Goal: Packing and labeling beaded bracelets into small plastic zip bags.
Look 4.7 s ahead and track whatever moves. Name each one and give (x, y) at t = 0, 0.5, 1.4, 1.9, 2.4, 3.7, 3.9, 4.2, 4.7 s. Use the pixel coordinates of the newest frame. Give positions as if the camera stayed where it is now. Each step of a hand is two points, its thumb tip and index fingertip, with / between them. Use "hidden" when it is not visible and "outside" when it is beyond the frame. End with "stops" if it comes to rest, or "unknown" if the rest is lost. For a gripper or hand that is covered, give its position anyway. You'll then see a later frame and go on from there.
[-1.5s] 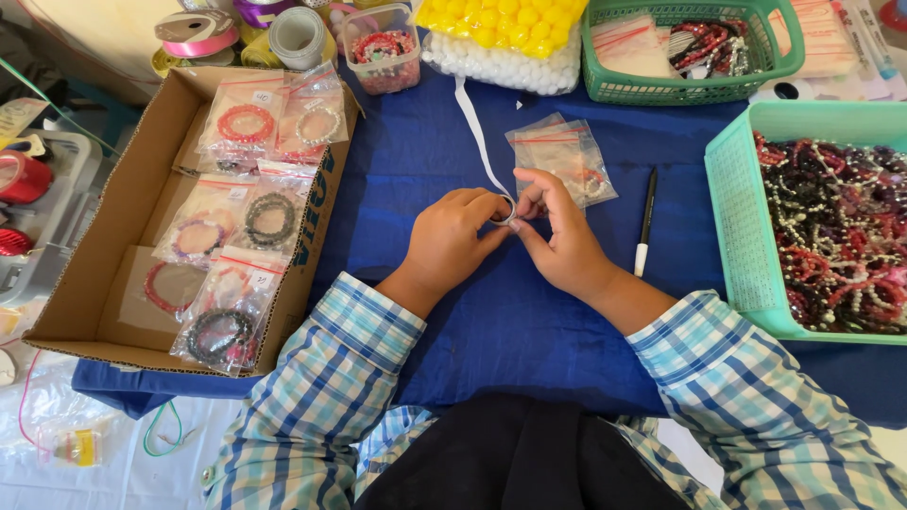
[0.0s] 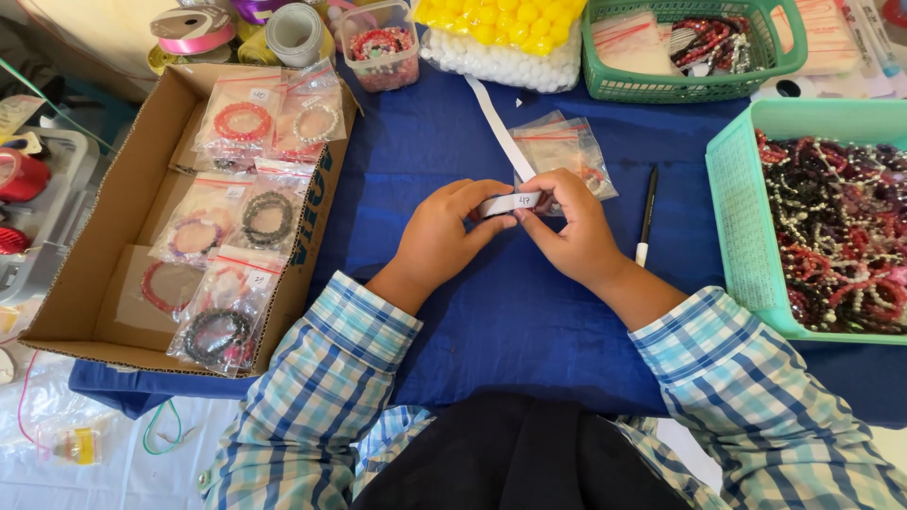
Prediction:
roll of white label tape: (496, 207) (500, 207) (436, 172) (445, 185) (442, 188) (420, 172) stops
zip bag with small red bracelet: (548, 162) (548, 162) (548, 162) (548, 162) (542, 166) (514, 193) (494, 198) (399, 226) (201, 209)
small white numbered sticker: (523, 201) (513, 205) (582, 174) (567, 137) (566, 125) (533, 162) (512, 168) (431, 187) (356, 188)
left hand: (512, 222)/(511, 194) (503, 208)/(510, 200) (444, 174)/(444, 159) (453, 183)/(454, 159) (452, 188)/(452, 166) (500, 215)/(499, 182) (485, 211)/(481, 170) (378, 244)/(373, 180) (176, 217)/(169, 181)
right hand: (517, 214)/(524, 191) (522, 210)/(525, 193) (585, 165)/(598, 170) (567, 139)/(574, 125) (556, 141)/(569, 119) (548, 160)/(543, 137) (552, 156)/(540, 142) (538, 171)/(533, 154) (532, 180)/(530, 159)

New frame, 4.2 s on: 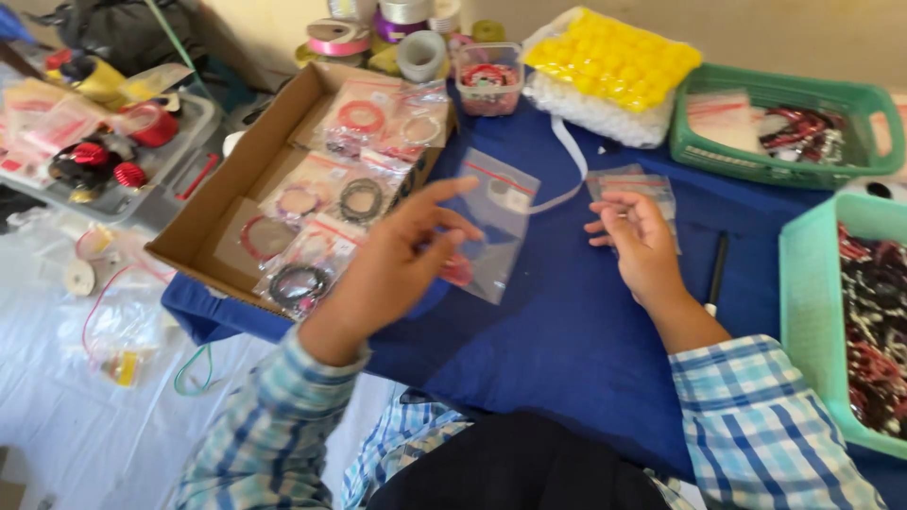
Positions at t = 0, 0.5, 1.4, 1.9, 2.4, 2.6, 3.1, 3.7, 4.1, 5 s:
roll of white label tape: (497, 191) (497, 191) (497, 191) (545, 220) (562, 241) (563, 235) (554, 227) (548, 224) (556, 227) (556, 231)
black pen with white cap: (717, 275) (717, 275) (717, 275) (717, 275) (717, 275) (717, 275) (717, 275) (714, 299) (663, 198) (608, 257)
zip bag with small red bracelet: (485, 227) (299, 181) (313, 184) stops
small white numbered sticker: (516, 201) (449, 189) (344, 170) stops
left hand: (461, 239)/(471, 183) (280, 183)/(282, 152) (501, 251)/(513, 202) (549, 233)/(544, 200) (564, 268)/(559, 242) (561, 255)/(558, 237) (558, 241)/(551, 228) (557, 234)/(550, 221) (560, 241)/(552, 224) (559, 243)/(556, 223)
right hand: (609, 212)/(606, 196) (601, 219)/(603, 200) (577, 239)/(580, 227) (578, 243)/(581, 207) (575, 243)/(577, 224) (581, 236)/(585, 215) (589, 232)/(595, 212) (718, 256)/(723, 239) (683, 197)/(679, 169) (570, 242)/(583, 230)

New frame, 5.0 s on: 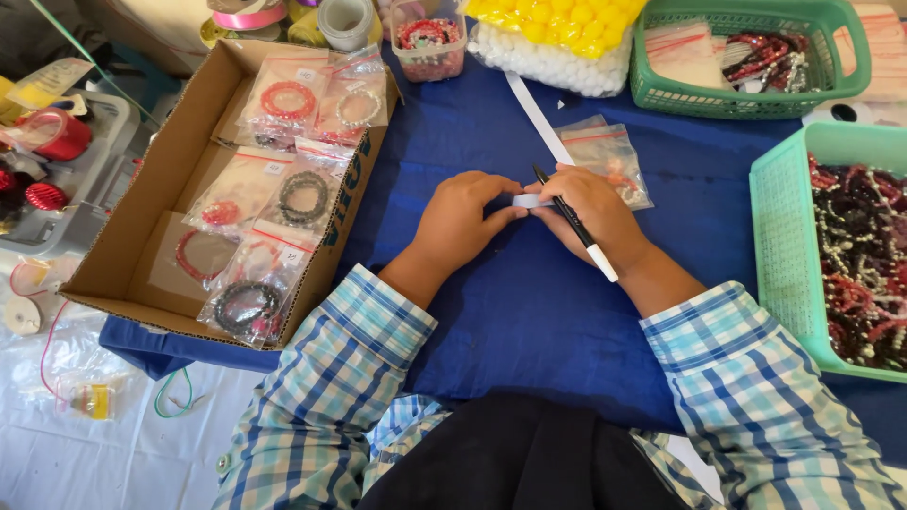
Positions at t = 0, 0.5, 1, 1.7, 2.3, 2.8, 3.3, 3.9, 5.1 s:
black pen with white cap: (575, 224) (606, 206) (607, 202) (609, 201) (616, 202) (632, 198) (715, 228) stops
left hand: (523, 213)/(518, 191) (525, 209)/(520, 196) (525, 211)/(524, 194) (524, 211)/(523, 195) (524, 211)/(520, 198) (524, 218)/(512, 207) (529, 220)/(512, 211) (526, 214)/(511, 203) (523, 210)/(511, 174)
right hand: (535, 209)/(547, 196) (562, 186)/(548, 166) (548, 195)/(556, 196) (550, 195)/(558, 196) (554, 194)/(561, 192) (651, 157)/(646, 159) (532, 211)/(540, 185) (530, 215)/(527, 194) (546, 201)/(555, 196)

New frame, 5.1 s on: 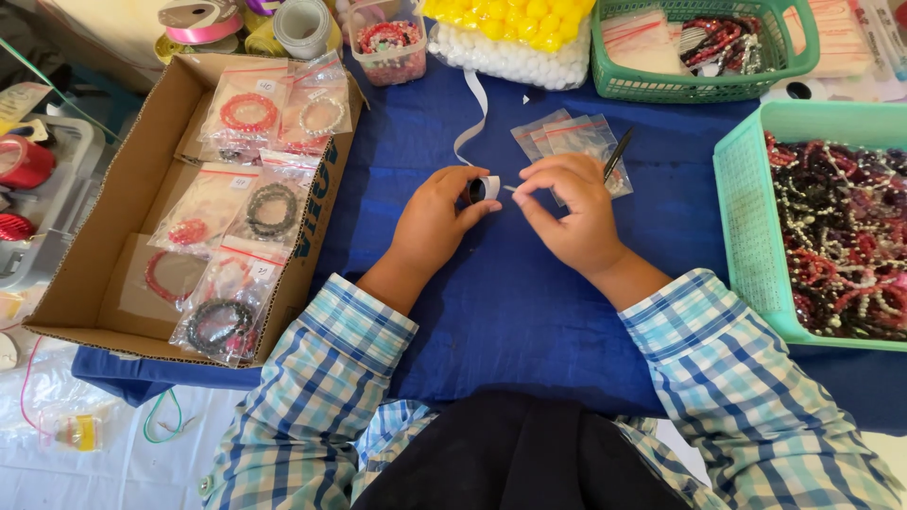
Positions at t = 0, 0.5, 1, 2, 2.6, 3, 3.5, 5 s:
zip bag with white and red bracelet: (588, 150) (597, 160) (614, 162) (517, 205) (524, 210) (527, 208) (506, 208) hidden
small white numbered sticker: (510, 188) (604, 114) (636, 105) (534, 185) (543, 192) (543, 186) (527, 189) hidden
left hand: (498, 208)/(484, 173) (482, 211)/(487, 151) (497, 208)/(493, 159) (505, 198)/(520, 182) (517, 211)/(534, 203) (514, 213)/(528, 201) (491, 215)/(499, 202) (267, 208)/(241, 182)
right hand: (519, 198)/(527, 192) (595, 172)/(606, 122) (607, 169)/(635, 114) (547, 195)/(551, 187) (541, 195)/(571, 160) (555, 183)/(576, 157) stops

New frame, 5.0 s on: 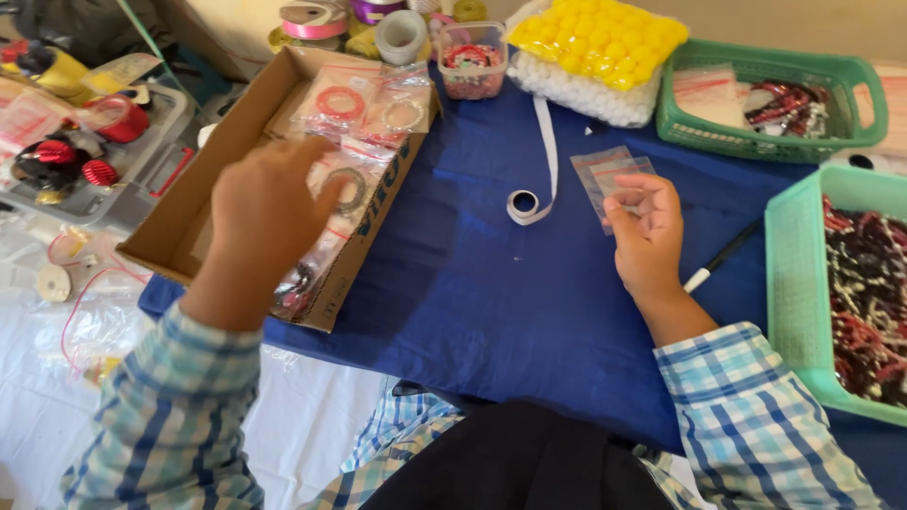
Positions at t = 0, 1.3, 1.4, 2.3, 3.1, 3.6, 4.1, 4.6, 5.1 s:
roll of white label tape: (523, 205) (564, 229) (566, 226) (548, 216) (550, 211) (545, 212) (563, 228) stops
black pen with white cap: (723, 255) (723, 255) (723, 255) (715, 268) (667, 204) (718, 231) (658, 230) (659, 224) (653, 225)
left hand: (346, 179)/(329, 153) (574, 243)/(563, 223) (572, 254)/(566, 228) (561, 228)/(557, 217) (564, 222)/(566, 204) (562, 220)/(561, 203) (569, 243)/(574, 224) (574, 239)/(567, 219) (572, 240)/(565, 218)
right hand: (608, 203)/(626, 181) (582, 235)/(578, 212) (585, 231)/(580, 210) (727, 236)/(729, 230) (665, 221)/(683, 208) (683, 176)/(685, 191) (606, 215)/(604, 211) (593, 225)/(589, 221) (591, 224)/(590, 221)

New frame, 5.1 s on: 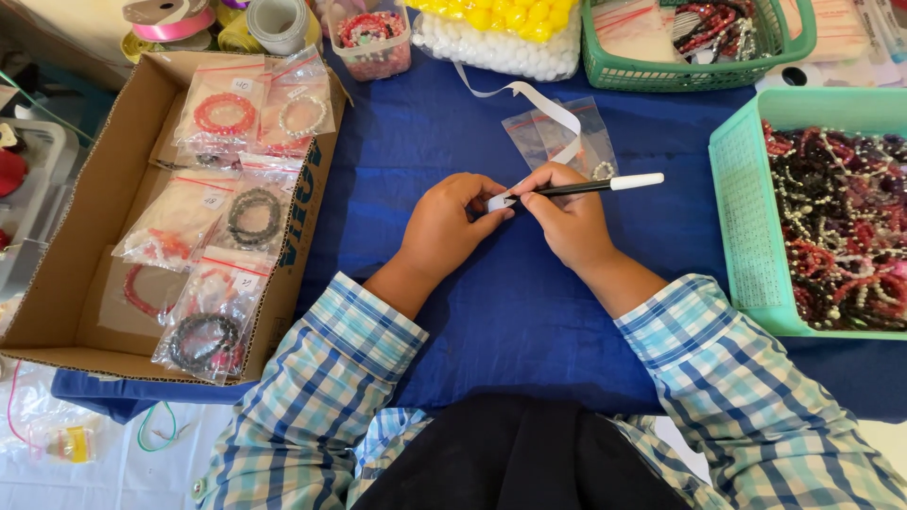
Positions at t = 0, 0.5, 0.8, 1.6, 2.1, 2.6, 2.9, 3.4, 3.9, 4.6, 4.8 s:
black pen with white cap: (585, 187) (585, 186) (604, 192) (607, 155) stops
right hand: (527, 194)/(525, 192) (526, 193)/(526, 192) (543, 174)/(540, 170) (513, 202)/(517, 183) (502, 210)/(508, 188) (504, 209)/(515, 197) (503, 213)/(516, 205) (504, 213)/(516, 199) (502, 211)/(502, 173) (516, 199)/(519, 196) (519, 195)/(522, 192)

